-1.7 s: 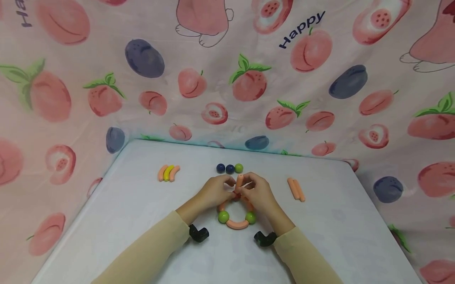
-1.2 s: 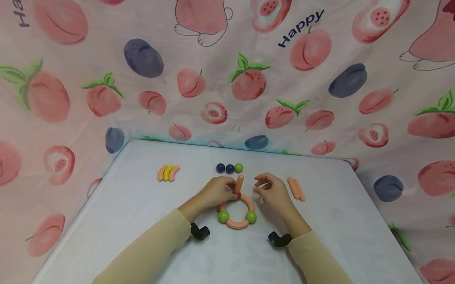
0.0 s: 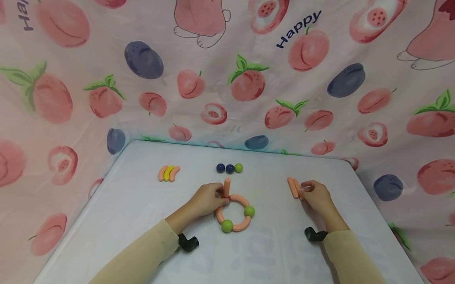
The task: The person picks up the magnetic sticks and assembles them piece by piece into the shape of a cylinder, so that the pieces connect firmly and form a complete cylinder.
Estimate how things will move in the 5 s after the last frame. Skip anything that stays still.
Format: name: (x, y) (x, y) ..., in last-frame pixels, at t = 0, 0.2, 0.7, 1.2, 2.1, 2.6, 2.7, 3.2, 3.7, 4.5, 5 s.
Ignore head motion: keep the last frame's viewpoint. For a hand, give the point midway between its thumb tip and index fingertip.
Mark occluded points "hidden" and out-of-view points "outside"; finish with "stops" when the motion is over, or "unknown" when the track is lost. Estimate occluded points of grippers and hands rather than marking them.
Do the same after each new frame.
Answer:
straight peach magnetic stick: (227, 187) (224, 187) (222, 187) (222, 186) (218, 190) (220, 192) (219, 192) (218, 195) (218, 201) stops
straight peach magnetic stick: (299, 188) (297, 188) (297, 185) (277, 185) (243, 185) (243, 185) (243, 185) (240, 184) (235, 183) stops
left hand: (231, 198) (227, 197) (224, 196) (224, 196) (221, 200) (220, 201) (220, 202) (219, 204) (217, 211) (234, 192) (237, 193)
right hand: (301, 188) (300, 189) (299, 187) (277, 187) (245, 186) (243, 186) (244, 187) (242, 184) (236, 184) (237, 185) (247, 183)

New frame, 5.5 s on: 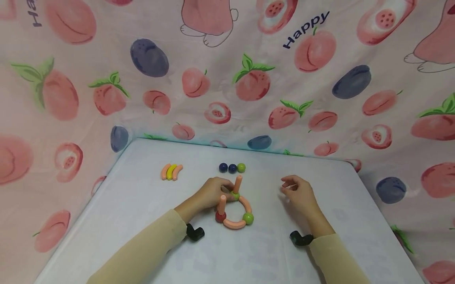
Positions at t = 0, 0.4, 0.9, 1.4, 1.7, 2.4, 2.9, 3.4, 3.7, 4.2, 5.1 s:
straight peach magnetic stick: (222, 204) (221, 206) (221, 207) (221, 207) (221, 207) (221, 209) (223, 212) stops
straight peach magnetic stick: (237, 185) (233, 184) (230, 183) (228, 183) (227, 182) (224, 184) (221, 186) stops
straight peach magnetic stick: (294, 187) (293, 186) (288, 187) (269, 187) (258, 194) (249, 198) (247, 196) stops
left hand: (238, 194) (235, 193) (231, 193) (229, 192) (229, 192) (225, 194) stops
right hand: (282, 183) (297, 186) (291, 188) (270, 190) (255, 194) (246, 199) (244, 198) (243, 197) (243, 197) (256, 185) (241, 167)

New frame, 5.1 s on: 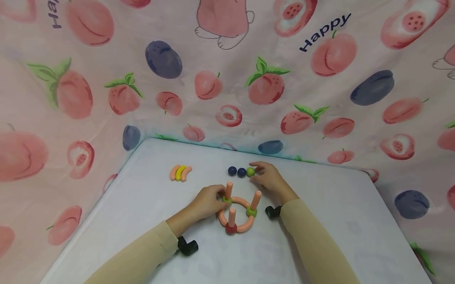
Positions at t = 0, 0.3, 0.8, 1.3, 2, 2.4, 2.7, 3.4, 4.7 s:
magnetic ring of curved sticks and balls: (236, 215) (236, 215) (237, 215) (237, 215) (237, 216) (237, 216) (237, 216) (237, 218) (246, 224)
straight peach magnetic stick: (232, 218) (232, 218) (232, 217) (234, 218) (235, 220) (236, 220) (237, 220) (240, 224) (262, 227)
straight peach magnetic stick: (228, 190) (229, 190) (229, 191) (227, 191) (227, 193) (226, 194) (226, 194) (224, 198) (233, 216)
green magnetic ball: (250, 171) (252, 174) (259, 177) (263, 177) (261, 185) (259, 186) (259, 186) (256, 183) (255, 182)
left hand: (231, 200) (233, 199) (232, 200) (230, 200) (230, 201) (230, 202) (229, 203) (227, 208) (228, 217)
right hand: (250, 171) (252, 174) (258, 176) (262, 176) (259, 184) (258, 185) (258, 184) stops

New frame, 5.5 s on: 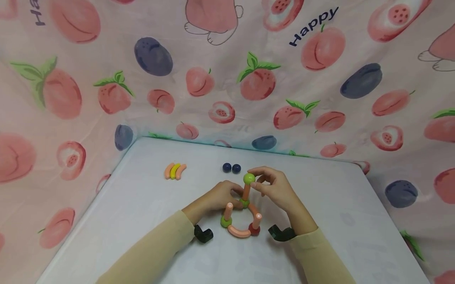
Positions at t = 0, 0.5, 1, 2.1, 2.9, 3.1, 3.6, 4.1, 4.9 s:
magnetic ring of curved sticks and balls: (241, 219) (240, 219) (239, 219) (232, 213) stops
straight peach magnetic stick: (257, 222) (257, 221) (256, 219) (250, 206) (249, 205) (249, 205) (250, 205) (249, 204) (249, 200)
straight peach magnetic stick: (247, 192) (244, 192) (239, 193) (226, 189) (224, 190) stops
green magnetic ball: (249, 179) (247, 180) (243, 179) (227, 175) (225, 176) stops
dark blue magnetic ball: (236, 169) (236, 169) (236, 169) (236, 168) (240, 175) (245, 174) (254, 181) (254, 193) (252, 188)
left hand: (247, 201) (244, 202) (240, 201) (227, 198) stops
right hand: (250, 178) (249, 178) (250, 173) (239, 167) (241, 173) (245, 174) (254, 181) (255, 193) (253, 187)

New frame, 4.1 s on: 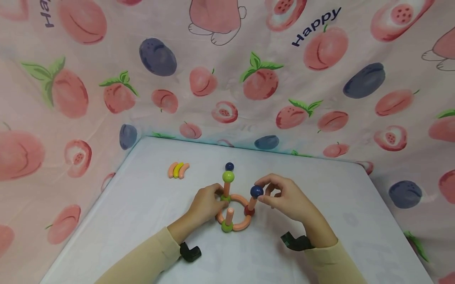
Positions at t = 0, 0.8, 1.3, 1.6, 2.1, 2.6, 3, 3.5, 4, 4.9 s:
straight peach magnetic stick: (252, 204) (251, 200) (249, 196) (246, 195) (243, 191) (239, 190) stops
straight peach magnetic stick: (227, 189) (224, 190) (222, 192) (219, 193) (216, 195) (212, 198) stops
green magnetic ball: (228, 177) (226, 178) (223, 179) (219, 181) (216, 183) (213, 186) stops
dark blue magnetic ball: (257, 192) (255, 187) (253, 184) (251, 181) (246, 178) (243, 175) stops
curved peach magnetic stick: (183, 170) (183, 170) (183, 170) (183, 170) (183, 170) (183, 170) (183, 170) (183, 170) (192, 169) (209, 167)
left hand: (229, 198) (227, 197) (225, 199) (222, 201) (219, 204) (215, 207) (214, 209) (200, 191) (188, 168) (210, 168)
right hand: (257, 192) (255, 186) (253, 183) (251, 180) (246, 176) (243, 175) stops

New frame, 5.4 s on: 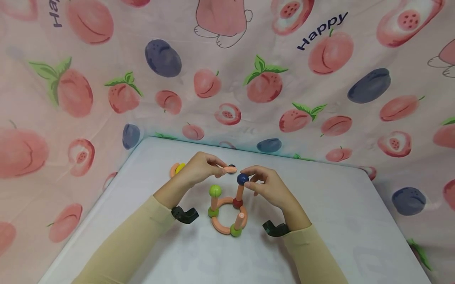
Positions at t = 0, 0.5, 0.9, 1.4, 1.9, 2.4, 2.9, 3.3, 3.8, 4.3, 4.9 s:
straight peach magnetic stick: (239, 221) (239, 221) (239, 221) (239, 221) (239, 221) (239, 221) (239, 221) (240, 221) (241, 221) (249, 213) (250, 208)
green magnetic ball: (215, 191) (215, 191) (215, 191) (215, 191) (215, 191) (215, 191) (215, 191) (216, 190) (216, 191) (222, 196) (223, 198)
curved peach magnetic stick: (228, 169) (229, 175) (227, 176) stops
left hand: (228, 170) (228, 174) (228, 176) (228, 177) (228, 176) (228, 176) (228, 176) (228, 177) (228, 177) stops
right hand: (243, 178) (243, 178) (243, 177) (243, 178) (243, 178) (248, 179) (246, 218) (237, 229) (238, 228) (247, 222) (246, 217)

